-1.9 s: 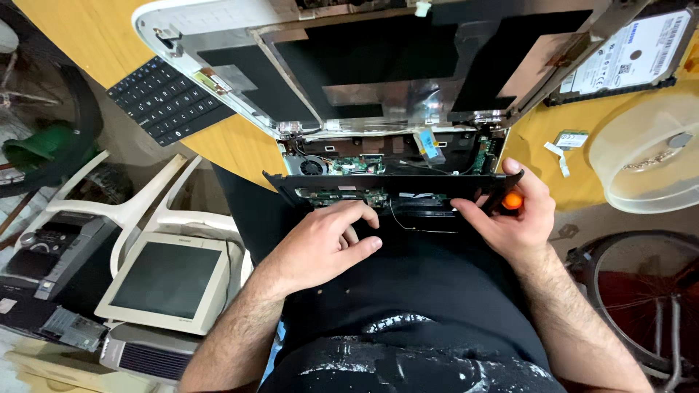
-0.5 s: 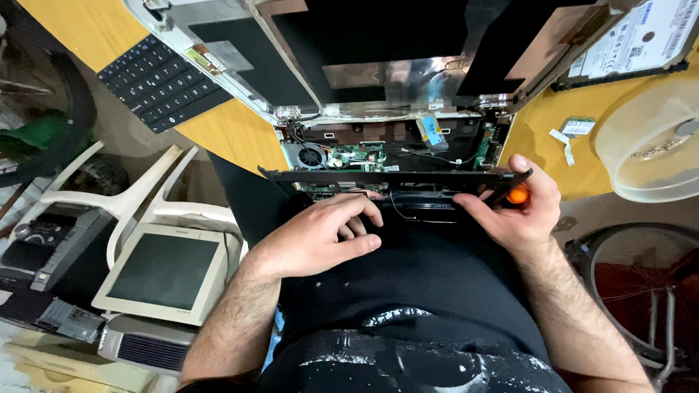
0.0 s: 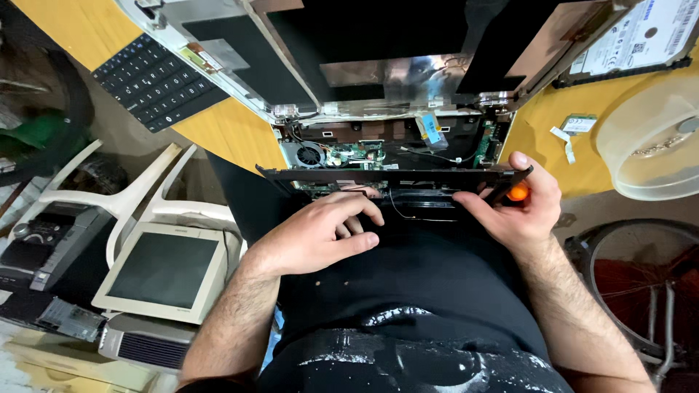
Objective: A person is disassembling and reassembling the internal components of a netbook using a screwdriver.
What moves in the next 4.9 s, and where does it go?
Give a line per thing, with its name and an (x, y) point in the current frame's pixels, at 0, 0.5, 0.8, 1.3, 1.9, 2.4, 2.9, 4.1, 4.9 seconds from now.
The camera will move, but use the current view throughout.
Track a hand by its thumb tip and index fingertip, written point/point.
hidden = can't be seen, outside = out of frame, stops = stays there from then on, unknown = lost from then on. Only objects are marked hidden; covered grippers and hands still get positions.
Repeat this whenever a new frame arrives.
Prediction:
black netbook palmrest cover: (395, 196) (396, 194) (396, 186) (396, 175) (394, 175) (391, 177) (391, 171) stops
orange-handled screwdriver: (518, 192) (519, 190) (513, 186) (508, 178) (511, 170) (506, 173) (506, 177) (501, 170) (501, 175)
left hand: (375, 236)/(381, 222) (372, 240)/(379, 212) (371, 231)/(380, 202) (369, 224)/(371, 200) (331, 187)/(318, 166) (343, 176)/(338, 179) (373, 189)/(361, 194) (408, 101)/(403, 129) (400, 102)/(406, 122)
right hand: (470, 194)/(530, 155) (466, 190)/(527, 149) (458, 184)/(524, 138) (457, 166)/(526, 123) (462, 157)/(529, 119) (457, 159)/(525, 119) (457, 163)/(526, 121) (459, 160)/(524, 115) (459, 158)/(520, 123)

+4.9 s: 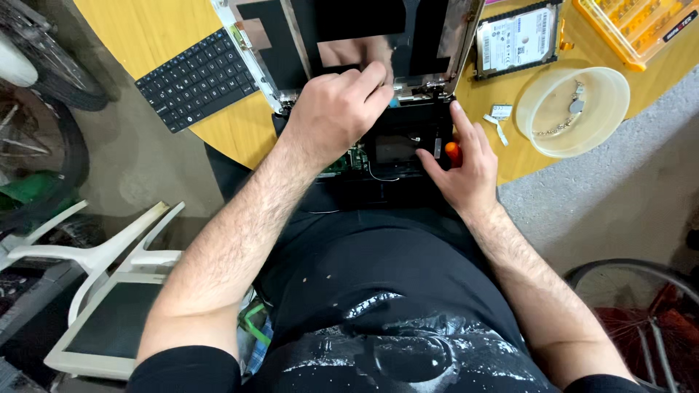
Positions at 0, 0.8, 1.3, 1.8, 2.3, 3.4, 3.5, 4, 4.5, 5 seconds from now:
orange-handled screwdriver: (452, 152) (450, 151) (445, 144) (447, 141) (448, 141) (462, 102) (462, 101) (458, 103) (458, 108) (464, 112)
display cable with blue tab: (393, 102) (391, 81) (393, 95) stops
left hand: (370, 81)/(375, 93) (377, 77)/(371, 79) (283, 145)/(267, 131) (280, 141)/(272, 127) (284, 128)/(264, 97) (293, 121)/(281, 110) (298, 125)/(279, 115) (301, 125)/(276, 115) (291, 124)/(278, 110) (285, 121)/(279, 108)
right hand: (421, 147)/(457, 105) (429, 146)/(450, 108) (430, 147)/(443, 101) (432, 148)/(441, 101) (430, 146)/(441, 101) (424, 114)/(460, 100) (423, 114)/(460, 100) (420, 116)/(467, 105) (429, 114)/(458, 99) (446, 111)/(474, 130)

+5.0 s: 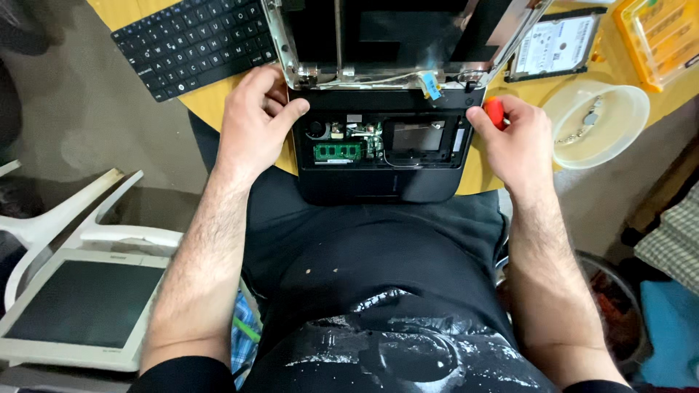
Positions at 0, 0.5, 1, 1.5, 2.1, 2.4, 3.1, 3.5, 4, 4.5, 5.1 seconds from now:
open netbook: (387, 85) (385, 87) (389, 84) (389, 91) (395, 90) (386, 91) (392, 86) (392, 86) (391, 75) (379, 72) (370, 78)
orange-handled screwdriver: (494, 112) (489, 95) (494, 84) (485, 91) (482, 87) (484, 86) (500, 88) (504, 112) (498, 125) stops
left hand: (304, 101)/(298, 85) (335, 106)/(293, 92) (354, 108)/(285, 63) (371, 117)/(274, 47) (382, 111)/(279, 56) (333, 112)/(290, 73) (302, 110)/(295, 94) (310, 176)/(302, 166) (322, 184)/(322, 180) (306, 181)/(310, 169) (296, 173)/(303, 167)
right hand: (473, 109)/(502, 133) (433, 106)/(497, 107) (424, 100)/(491, 82) (412, 110)/(496, 65) (406, 105)/(517, 41) (406, 107)/(511, 47) (440, 107)/(512, 54) (501, 135)/(506, 110) (463, 173)/(463, 167) (459, 158)/(447, 148) (450, 161)/(437, 145)

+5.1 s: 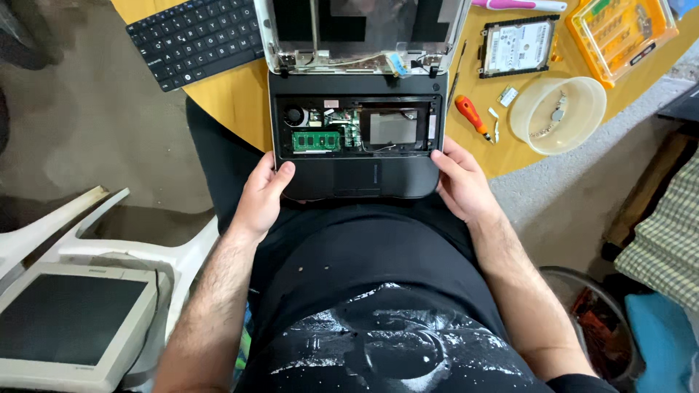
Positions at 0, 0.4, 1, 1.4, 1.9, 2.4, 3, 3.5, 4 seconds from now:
open netbook: (358, 74) (361, 74) (364, 71) (360, 71) (367, 78) (370, 83) (367, 86) (367, 91) (372, 97)
black netbook palmrest cover: (358, 134) (363, 135) (361, 130) (359, 133) (364, 138) (367, 141) (368, 146) (369, 147) (373, 154)
left hand: (289, 161)/(295, 157) (284, 147)/(298, 143) (332, 160)/(301, 139) (329, 163)/(301, 137) (318, 167)/(298, 133) (339, 101)/(288, 60) (304, 104)/(295, 79) (291, 113)/(287, 91) (290, 138)/(291, 118)
right hand: (433, 149)/(421, 135) (442, 148)/(429, 141) (417, 153)/(418, 140) (438, 121)/(427, 118) (430, 91)/(426, 97) (411, 98)/(436, 71) (409, 100)/(429, 78) (423, 104)/(432, 88) (447, 155)/(447, 136)

